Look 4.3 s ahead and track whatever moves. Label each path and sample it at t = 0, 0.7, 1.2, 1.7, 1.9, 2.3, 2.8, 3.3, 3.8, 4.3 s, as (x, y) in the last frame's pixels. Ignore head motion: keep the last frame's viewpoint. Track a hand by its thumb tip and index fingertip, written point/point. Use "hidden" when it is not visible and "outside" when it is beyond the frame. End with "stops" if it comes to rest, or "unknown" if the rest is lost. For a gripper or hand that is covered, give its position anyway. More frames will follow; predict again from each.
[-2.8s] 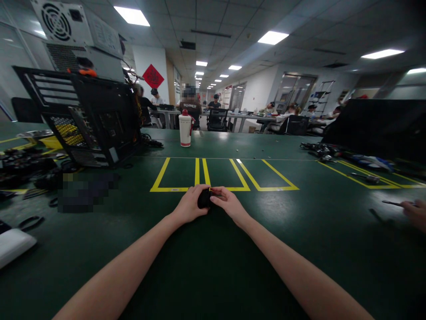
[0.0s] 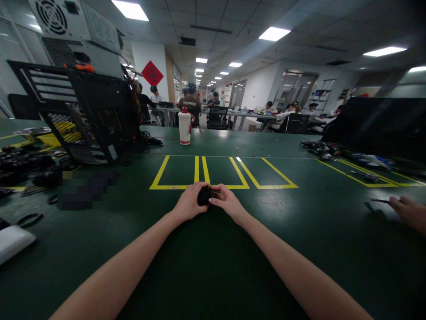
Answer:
small black rounded device: (204, 196) (204, 196) (204, 196) (204, 196) (204, 196) (204, 196) (204, 196) (201, 200) (200, 216) (200, 216)
left hand: (207, 205)/(210, 185) (207, 205)/(210, 186) (207, 205)/(210, 185) (207, 205)/(210, 185) (207, 205)/(209, 185) (207, 205)/(209, 185) (207, 205)/(210, 185) (205, 210)/(208, 188) (203, 228)/(207, 203) (204, 229)/(208, 203)
right hand: (211, 200)/(210, 189) (212, 198)/(211, 189) (213, 196)/(211, 189) (212, 199)/(212, 189) (212, 195)/(211, 188) (213, 197)/(212, 190) (213, 198)/(212, 189) (210, 207)/(209, 193) (208, 223)/(206, 206) (210, 216)/(207, 204)

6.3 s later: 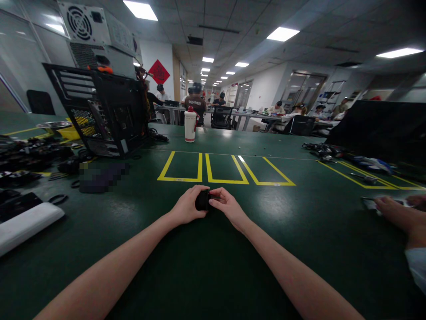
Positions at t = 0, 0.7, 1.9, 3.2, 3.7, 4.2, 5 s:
small black rounded device: (202, 201) (203, 200) (204, 197) hidden hidden (129, 245) (210, 188)
right hand: (213, 200)/(211, 193) (211, 207)/(211, 194) (214, 211)/(212, 197) (131, 313)/(134, 272) (276, 254)/(276, 238) (248, 258)/(240, 245) (214, 187)/(214, 184)

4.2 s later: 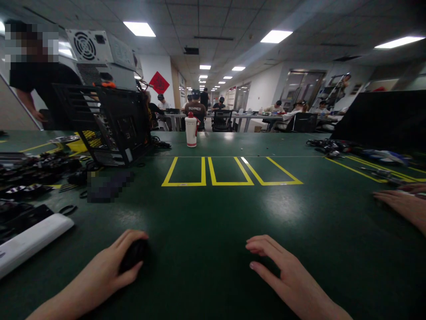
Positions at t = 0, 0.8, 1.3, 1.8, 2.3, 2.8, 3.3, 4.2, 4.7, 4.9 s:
small black rounded device: (134, 254) (213, 192) (214, 200) stops
left hand: (139, 260)/(146, 237) (218, 200)/(217, 182) (217, 209)/(219, 188) (218, 215)/(219, 189) stops
right hand: (257, 264)/(247, 250) (218, 191)/(217, 188) (220, 204)/(218, 195) stops

